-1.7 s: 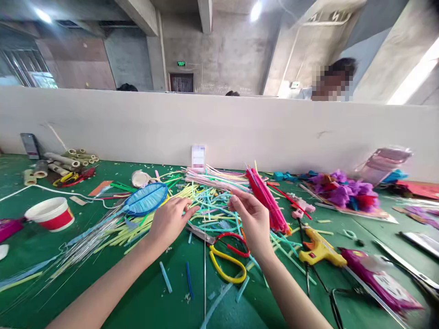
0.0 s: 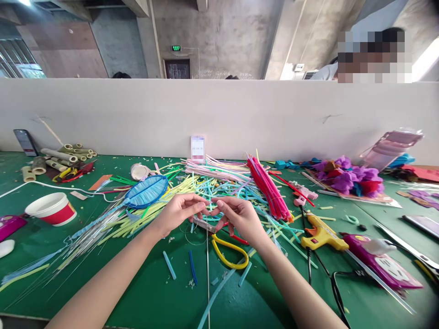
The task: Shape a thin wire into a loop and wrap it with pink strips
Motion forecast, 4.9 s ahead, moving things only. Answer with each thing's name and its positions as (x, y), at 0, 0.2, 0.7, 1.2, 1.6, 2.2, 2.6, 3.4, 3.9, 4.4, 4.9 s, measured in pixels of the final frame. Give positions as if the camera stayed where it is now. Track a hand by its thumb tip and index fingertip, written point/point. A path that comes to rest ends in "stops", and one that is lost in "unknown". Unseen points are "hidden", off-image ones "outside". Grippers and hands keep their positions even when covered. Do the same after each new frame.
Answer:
thin silver wire loop: (202, 222) (204, 220) (206, 227) (208, 242) (211, 230) (214, 217) stops
left hand: (207, 203)/(209, 205) (202, 194)/(202, 197) (200, 198)/(202, 201) (207, 208)/(208, 216) (216, 212)/(215, 222) (220, 223)/(216, 231) (218, 213)/(216, 222) (219, 215)/(215, 228) (219, 214)/(216, 226) (216, 211)/(216, 222) (218, 215)/(213, 221)
right hand: (217, 200)/(210, 201) (220, 196)/(217, 200) (221, 197)/(221, 205) (217, 201)/(216, 214) (215, 209)/(208, 207) (222, 201)/(215, 197) (219, 210)/(211, 203) (214, 208)/(210, 203) (215, 201)/(211, 202) (219, 207)/(212, 201) (218, 201)/(214, 209)

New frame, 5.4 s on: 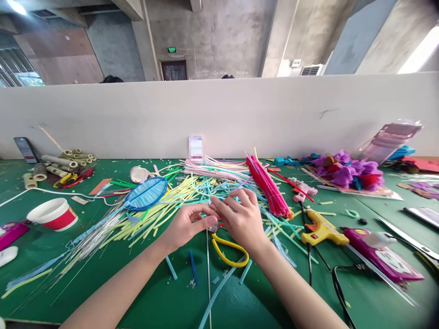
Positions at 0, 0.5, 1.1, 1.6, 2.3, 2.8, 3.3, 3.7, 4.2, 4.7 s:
thin silver wire loop: (215, 216) (211, 205) (209, 202) (209, 201) (215, 213) (219, 215) (218, 216) (218, 213) (216, 214) (220, 216)
left hand: (219, 217)/(218, 222) (197, 193)/(203, 201) (189, 204)/(189, 202) (198, 198)/(197, 200) (208, 204)/(210, 215) (215, 213)/(215, 219) (216, 219)/(212, 229) (217, 218)/(212, 228) (219, 221)/(213, 230) (212, 209)/(212, 217)
right hand: (216, 207)/(210, 200) (220, 201)/(218, 198) (229, 201)/(227, 203) (221, 201)/(218, 198) (216, 200)/(214, 202) (210, 207)/(210, 207) (214, 209)/(210, 206) (217, 204)/(216, 203) (218, 204)/(216, 205) (215, 205)/(215, 208)

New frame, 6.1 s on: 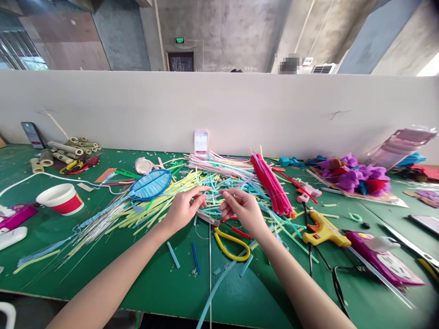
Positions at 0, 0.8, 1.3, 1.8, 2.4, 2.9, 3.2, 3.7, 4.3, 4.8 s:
thin silver wire loop: (207, 215) (224, 196) (233, 188) (230, 188) (225, 201) (221, 213) (218, 212) (216, 208) (221, 206) (218, 205)
left hand: (208, 196)/(212, 190) (223, 195)/(219, 195) (233, 187)/(230, 189) (227, 186)/(226, 185) (220, 192)/(225, 194) (220, 196)/(221, 193) (214, 192)/(216, 190) (209, 187)/(211, 185) (211, 190)/(213, 189) (213, 187)/(214, 188)
right hand: (223, 192)/(219, 195) (231, 195)/(230, 201) (242, 183)/(236, 186) (242, 183)/(237, 181) (239, 186)/(236, 189) (238, 187)/(231, 189) (235, 189)/(230, 187) (229, 196)/(221, 192) (235, 189)/(228, 202) (225, 196)/(223, 196)

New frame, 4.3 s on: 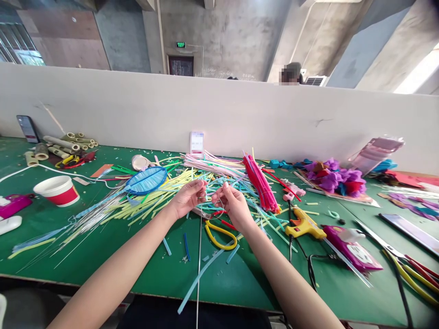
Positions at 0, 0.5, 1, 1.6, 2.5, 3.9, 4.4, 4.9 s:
thin silver wire loop: (211, 198) (209, 197) (208, 197) (206, 199) (206, 196) (215, 191) (213, 190) (207, 191)
left hand: (203, 183)/(205, 184) (205, 181)/(206, 183) (213, 182)/(212, 185) (207, 179)/(208, 181) (204, 175)/(210, 180) (202, 177)/(203, 184) (198, 173)/(199, 180) (194, 172)/(196, 177)
right hand: (224, 183)/(218, 195) (215, 189)/(214, 190) (215, 189)/(210, 193) (216, 188)/(210, 185) (216, 189)/(212, 188) (234, 178)/(232, 179) (231, 179)/(225, 181) (214, 190)/(212, 184)

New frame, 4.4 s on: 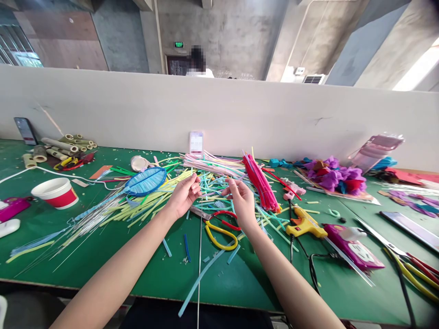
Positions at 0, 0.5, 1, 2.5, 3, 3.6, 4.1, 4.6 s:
thin silver wire loop: (213, 190) (207, 191) (206, 193) (207, 198) (203, 201) (208, 205) (214, 201) (213, 200)
left hand: (198, 173)/(198, 180) (193, 172)/(195, 177) (194, 174)/(195, 176) (194, 170)/(199, 178) (186, 170)/(190, 175) (193, 171)/(195, 178) stops
right hand: (231, 179)/(225, 181) (214, 191)/(212, 184) (214, 191)/(211, 188) (209, 196)/(206, 196) (221, 185)/(200, 193) (205, 204)/(201, 199) (214, 196)/(210, 193) (217, 190)/(209, 191)

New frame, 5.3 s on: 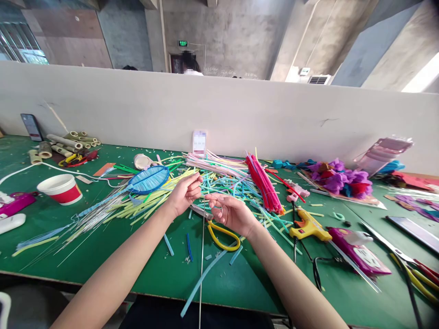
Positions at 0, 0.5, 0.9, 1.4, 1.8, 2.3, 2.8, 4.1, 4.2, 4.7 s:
thin silver wire loop: (215, 206) (214, 205) (216, 205) (217, 205) (217, 205) (216, 204) (217, 204) (206, 195) (206, 194) (210, 190)
left hand: (200, 172)/(200, 180) (200, 172)/(199, 181) (201, 174)/(201, 182) (199, 173)/(200, 180) (199, 172)/(199, 180) (197, 172)/(197, 179) (200, 174)/(198, 180) (190, 169)/(189, 174) (189, 169)/(189, 174) (195, 170)/(196, 176)
right hand: (218, 200)/(208, 196) (217, 201)/(211, 195) (219, 197)/(212, 195) (220, 195)/(210, 191) (218, 194)/(210, 194) (221, 189)/(209, 191) (220, 192)/(211, 189) (220, 188)/(211, 194) (220, 188)/(211, 194) (225, 185)/(218, 187)

